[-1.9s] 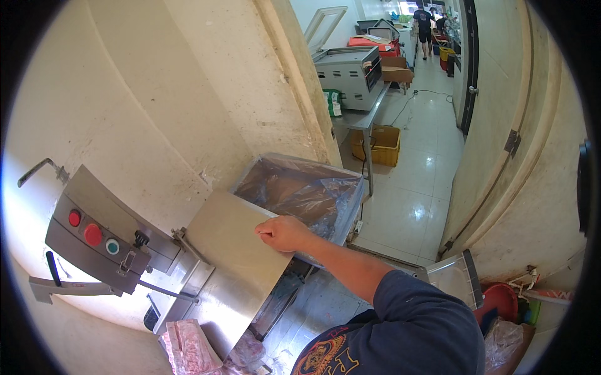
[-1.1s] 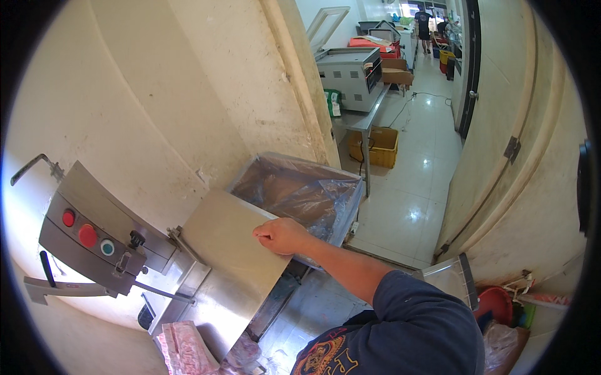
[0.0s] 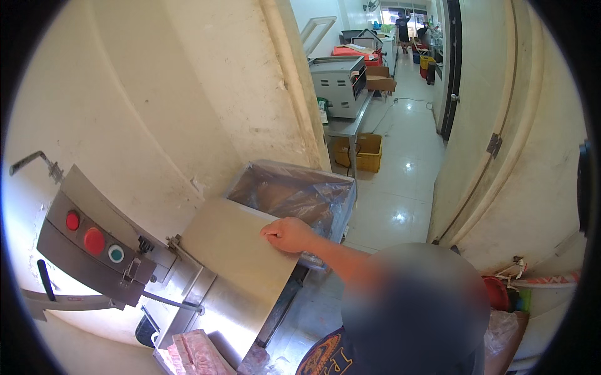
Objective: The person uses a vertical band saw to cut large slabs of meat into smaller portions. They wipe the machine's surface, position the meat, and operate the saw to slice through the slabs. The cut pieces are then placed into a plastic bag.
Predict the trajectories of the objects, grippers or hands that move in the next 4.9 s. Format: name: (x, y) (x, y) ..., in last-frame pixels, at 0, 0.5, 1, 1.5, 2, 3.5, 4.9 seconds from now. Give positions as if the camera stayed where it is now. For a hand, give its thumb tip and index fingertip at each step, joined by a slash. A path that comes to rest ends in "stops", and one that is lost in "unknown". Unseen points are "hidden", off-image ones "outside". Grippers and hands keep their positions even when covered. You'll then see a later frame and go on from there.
left hand: outside outside outside outside outside outside/(206, 372) outside/(209, 372)
right hand: (271, 236)/(264, 234) (273, 231)/(269, 228) (276, 226)/(272, 224) (274, 227)/(271, 224) (275, 227)/(271, 223) (288, 200)/(285, 196) (288, 203)/(285, 199)

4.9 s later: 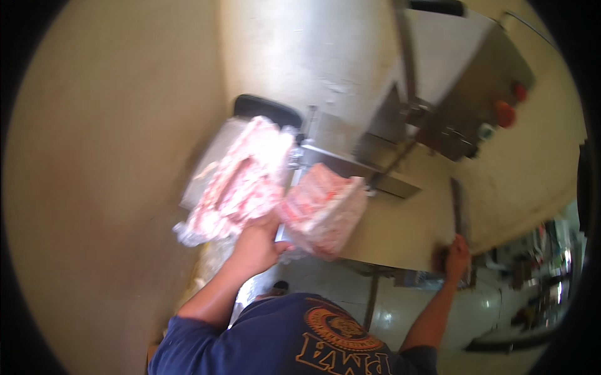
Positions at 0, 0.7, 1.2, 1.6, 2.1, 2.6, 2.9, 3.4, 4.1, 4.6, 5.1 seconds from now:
left hand: (291, 249)/(286, 215) (263, 246)/(258, 228) (265, 246)/(265, 226) (268, 245)/(260, 228) (269, 245)/(260, 229) (270, 246)/(262, 226) (267, 245)/(260, 229) (268, 246)/(260, 228) (267, 246)/(257, 230) (273, 247)/(256, 234) (293, 253)/(263, 191)
right hand: (457, 241)/(457, 236) (437, 235)/(437, 231) (445, 236)/(444, 232) (444, 237)/(444, 233) (446, 237)/(446, 232) (445, 237)/(446, 233) (445, 238)/(446, 233) (446, 237)/(446, 232) (445, 238)/(445, 234) (446, 238)/(446, 232) (453, 243)/(453, 240)

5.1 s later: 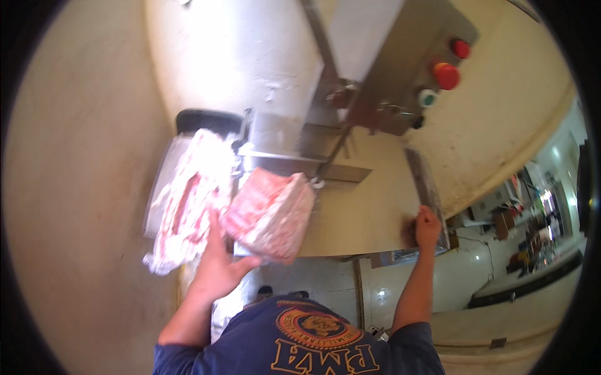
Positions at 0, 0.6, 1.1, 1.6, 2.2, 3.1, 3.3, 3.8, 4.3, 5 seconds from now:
block of frozen pork ribs: (269, 215) (275, 222) (238, 222) (218, 239) (177, 243) (225, 162) (224, 159) (223, 164) stops
left hand: (258, 264)/(213, 209) (269, 249)/(213, 209) (210, 223)/(204, 193) (191, 246)/(188, 223) (156, 267)/(169, 240) (222, 155)/(217, 144) (216, 159)/(210, 146) (206, 155)/(202, 146) (224, 274)/(228, 266) (241, 268)/(243, 264)
right hand: (422, 212)/(422, 209) (424, 226)/(423, 222) (418, 228)/(416, 221) (414, 222)/(411, 217) (434, 236)/(434, 231) (436, 240)/(436, 236) (438, 241)/(438, 237) (437, 241)/(438, 237) (427, 231)/(425, 224) (433, 237)/(432, 230)

